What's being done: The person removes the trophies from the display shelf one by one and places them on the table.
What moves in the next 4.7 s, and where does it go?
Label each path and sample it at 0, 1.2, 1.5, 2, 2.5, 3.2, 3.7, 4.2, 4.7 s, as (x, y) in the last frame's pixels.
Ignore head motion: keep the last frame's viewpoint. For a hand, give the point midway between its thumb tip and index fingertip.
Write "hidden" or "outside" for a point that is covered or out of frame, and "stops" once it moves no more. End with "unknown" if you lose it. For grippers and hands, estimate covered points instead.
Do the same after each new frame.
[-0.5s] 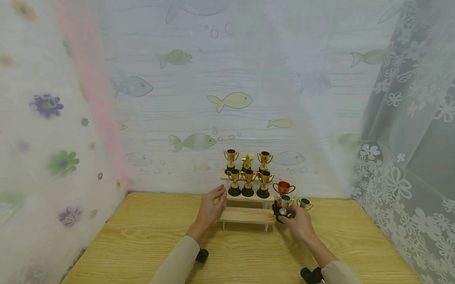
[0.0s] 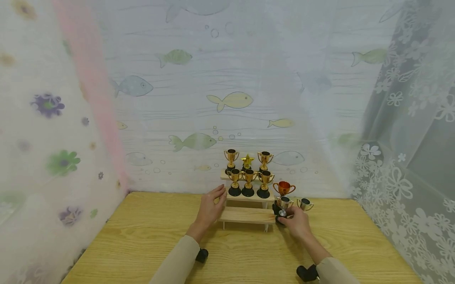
right hand: (279, 216) (282, 219) (285, 220) (290, 219) (283, 211) (270, 199) (266, 194) (262, 191) (261, 190)

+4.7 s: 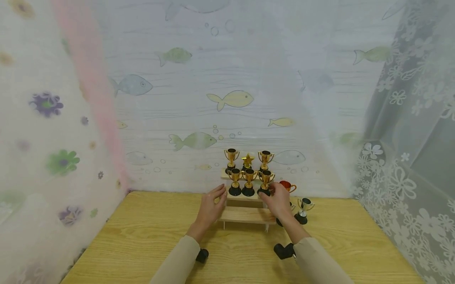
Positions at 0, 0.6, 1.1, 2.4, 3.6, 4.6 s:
small gold trophy cup: (265, 182) (265, 183) (268, 183) (269, 193) (275, 212) (288, 218)
right hand: (261, 189) (261, 189) (263, 190) (264, 200) (270, 219) (283, 225)

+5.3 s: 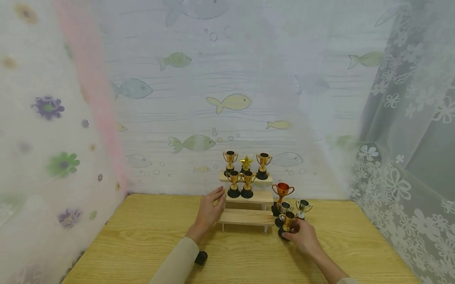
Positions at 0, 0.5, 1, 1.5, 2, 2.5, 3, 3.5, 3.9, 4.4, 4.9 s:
right hand: (284, 231) (282, 233) (284, 233) (287, 235) (279, 234) (262, 216) (254, 200) (251, 194) (249, 192) (246, 189) (244, 188)

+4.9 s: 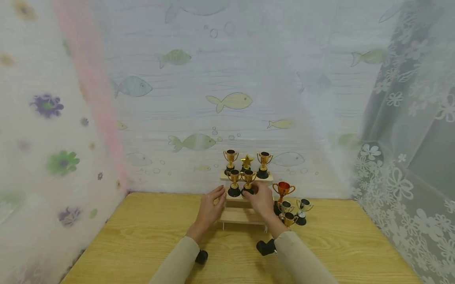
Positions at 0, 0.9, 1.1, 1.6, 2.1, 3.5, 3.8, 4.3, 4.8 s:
small gold trophy cup: (249, 182) (253, 183) (254, 185) (255, 190) (258, 196) (273, 230) (281, 233) (295, 234) (302, 232)
right hand: (244, 187) (248, 188) (249, 191) (251, 195) (254, 201) (270, 238) (277, 241) (290, 241) (297, 237)

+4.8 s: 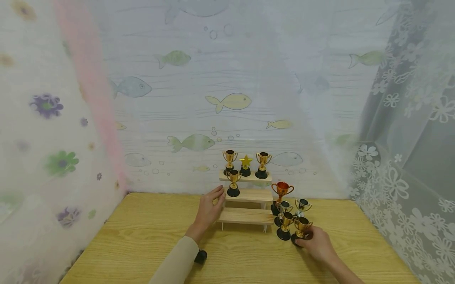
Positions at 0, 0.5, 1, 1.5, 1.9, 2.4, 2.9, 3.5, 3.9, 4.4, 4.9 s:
right hand: (295, 237) (299, 236) (299, 236) (307, 231) (308, 222) (297, 210) (274, 202) (256, 197) (247, 194) (240, 191) (236, 189)

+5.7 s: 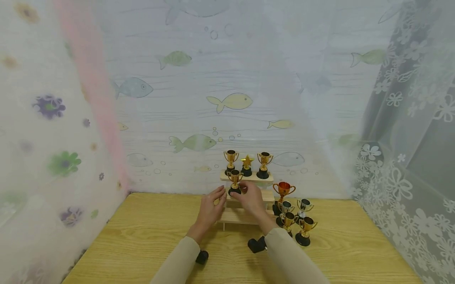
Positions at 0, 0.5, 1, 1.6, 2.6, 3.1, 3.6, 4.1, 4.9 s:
small gold trophy cup: (235, 183) (235, 183) (234, 182) (237, 184) (240, 190) (241, 196) (240, 205) (238, 213) (232, 223)
right hand: (232, 187) (232, 188) (232, 188) (233, 190) (237, 198) (239, 203) (237, 212) (235, 221) (228, 230)

